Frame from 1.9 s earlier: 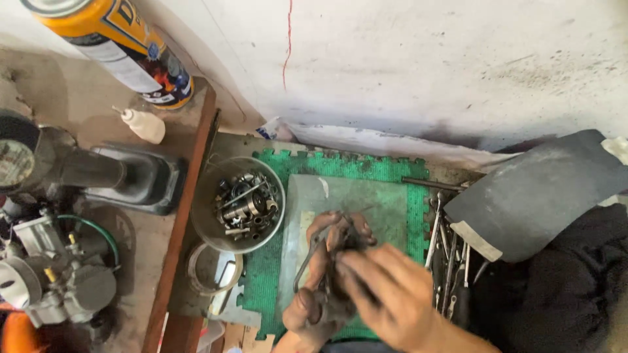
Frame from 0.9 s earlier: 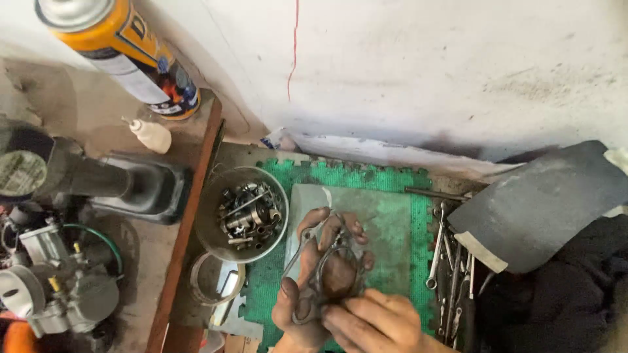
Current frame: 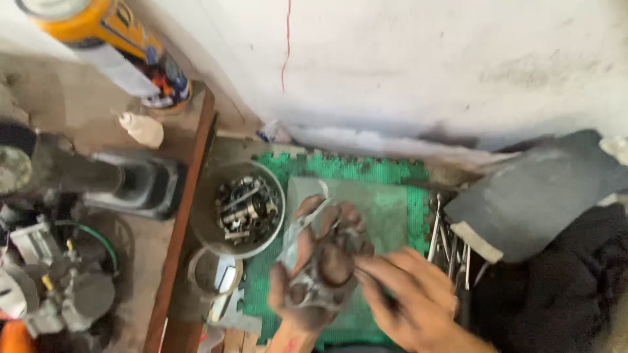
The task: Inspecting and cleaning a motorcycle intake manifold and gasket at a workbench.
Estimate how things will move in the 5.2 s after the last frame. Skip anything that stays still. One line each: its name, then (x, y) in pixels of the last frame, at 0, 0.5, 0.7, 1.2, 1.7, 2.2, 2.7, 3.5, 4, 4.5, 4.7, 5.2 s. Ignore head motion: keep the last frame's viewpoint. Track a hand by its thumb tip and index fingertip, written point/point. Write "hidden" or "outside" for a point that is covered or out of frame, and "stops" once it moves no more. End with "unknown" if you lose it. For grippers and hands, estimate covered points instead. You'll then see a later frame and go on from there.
grey metal cylinder gasket: (324, 257) (304, 255) (299, 260) (300, 258) (298, 261) (302, 256) (306, 257) (307, 267) (286, 246) (297, 235) (299, 237) (311, 240)
thin dark scraper blade: (381, 288) (366, 301) (349, 317) (365, 311) (373, 299) (372, 285) (369, 309) (374, 296) (383, 271) (383, 261) (386, 261) hidden
left hand: (271, 262)/(318, 199) (227, 281)/(277, 200) (238, 300)/(271, 210) (234, 298)/(273, 209) (234, 303)/(269, 212) (244, 315)/(272, 216) (247, 296)/(279, 206) (259, 311)/(287, 219) (223, 270)/(264, 198) (239, 239)/(283, 184) (237, 238)/(288, 185) (254, 242)/(302, 165)
right hand: (361, 282)/(361, 269) (351, 292)/(354, 277) (341, 304)/(340, 289) (349, 288)/(353, 274) (347, 284)/(351, 275) (349, 296)/(352, 287) (348, 293)/(350, 282) (356, 273)/(363, 265) (386, 252)/(376, 237) (377, 259)/(372, 241) (378, 253)/(373, 247) (387, 247)/(394, 239)

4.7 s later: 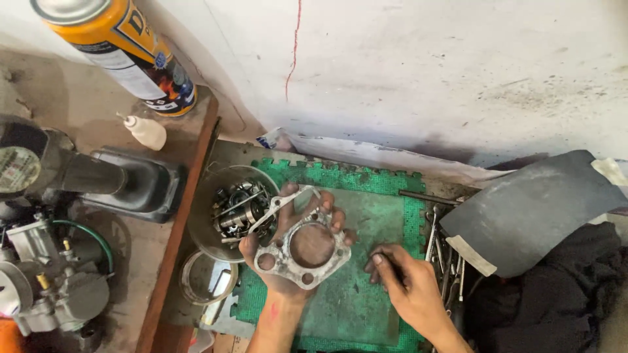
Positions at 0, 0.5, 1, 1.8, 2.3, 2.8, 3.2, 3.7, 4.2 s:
grey metal cylinder gasket: (302, 240) (314, 244) (330, 264) (342, 265) (343, 265) (363, 246) (356, 248) (357, 240) (341, 248)
thin dark scraper blade: (385, 267) hidden hidden hidden (346, 238) hidden hidden hidden hidden
left hand: (241, 238)/(293, 188) (259, 243)/(308, 168) (280, 274)/(326, 196) (342, 261)/(327, 257) (343, 263)/(328, 252) (337, 241)/(335, 233) (331, 238)/(328, 230) (333, 252)/(313, 192) (321, 276)/(318, 186)
right hand: (377, 259)/(372, 253) (387, 254)/(394, 246) (374, 262)/(373, 246) (373, 266)/(372, 268) (378, 277)/(379, 266) (402, 251)/(399, 236) (393, 265)/(398, 252) (379, 279)/(384, 269) (360, 306)/(347, 294)

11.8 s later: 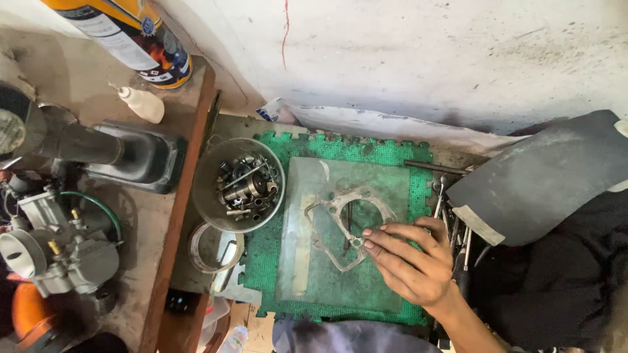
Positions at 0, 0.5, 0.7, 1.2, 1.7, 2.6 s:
grey metal cylinder gasket: (353, 224) (349, 224) (349, 224) (354, 221) (359, 223) (353, 264)
right hand: (369, 245)/(371, 243) (367, 247)/(368, 242) (365, 246)/(366, 242) (372, 248)/(374, 245) (374, 254)/(375, 246) (374, 255)/(370, 225)

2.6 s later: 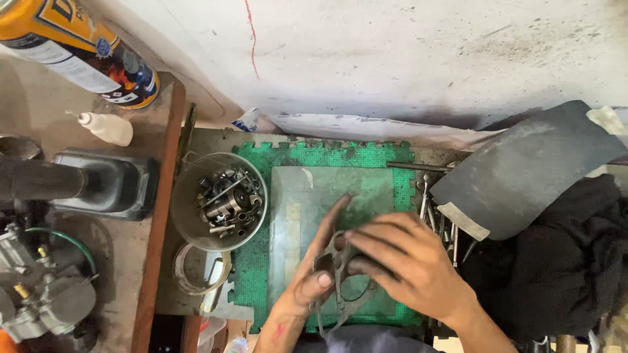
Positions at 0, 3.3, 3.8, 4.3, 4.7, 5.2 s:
grey metal cylinder gasket: (339, 279) (335, 274) (337, 262) (331, 277) (321, 256) (320, 257)
right hand: (360, 267)/(354, 238) (351, 261)/(346, 241) (356, 253)/(354, 233) (351, 261)/(346, 241) (348, 258)/(346, 232) (341, 255)/(355, 230)

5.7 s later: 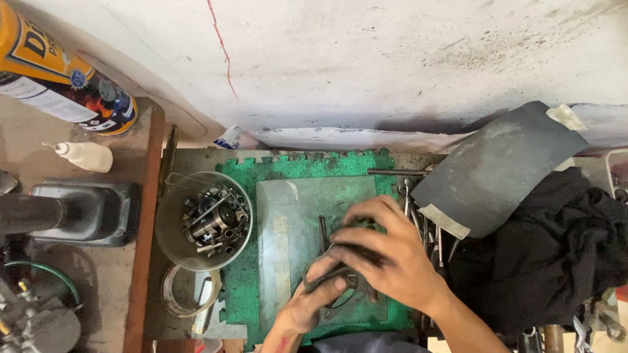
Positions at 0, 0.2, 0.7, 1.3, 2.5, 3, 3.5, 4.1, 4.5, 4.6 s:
grey metal cylinder gasket: (339, 273) (336, 275) (248, 233) (247, 279) (312, 243) (313, 247) (313, 246) stops
thin dark scraper blade: (324, 237) (324, 237) (324, 237) (324, 237) (327, 280) (329, 299) (323, 278) (333, 284) (331, 283) (326, 264)
left hand: (329, 284)/(345, 253) (296, 258)/(353, 235) (203, 237)/(250, 179) (219, 280)/(234, 232) (254, 261)/(318, 215) (252, 255)/(313, 213) (259, 253)/(316, 217) (257, 239)/(313, 205) (266, 234)/(315, 204) (273, 235)/(320, 208)
right hand: (340, 250)/(340, 232) (355, 237)/(357, 226) (398, 247)/(404, 231) (341, 265)/(321, 247) (311, 285)/(322, 280) (311, 292)/(318, 285) (305, 280)/(313, 271) (311, 280)/(316, 270) (311, 276)/(316, 267) (311, 270)/(316, 261)

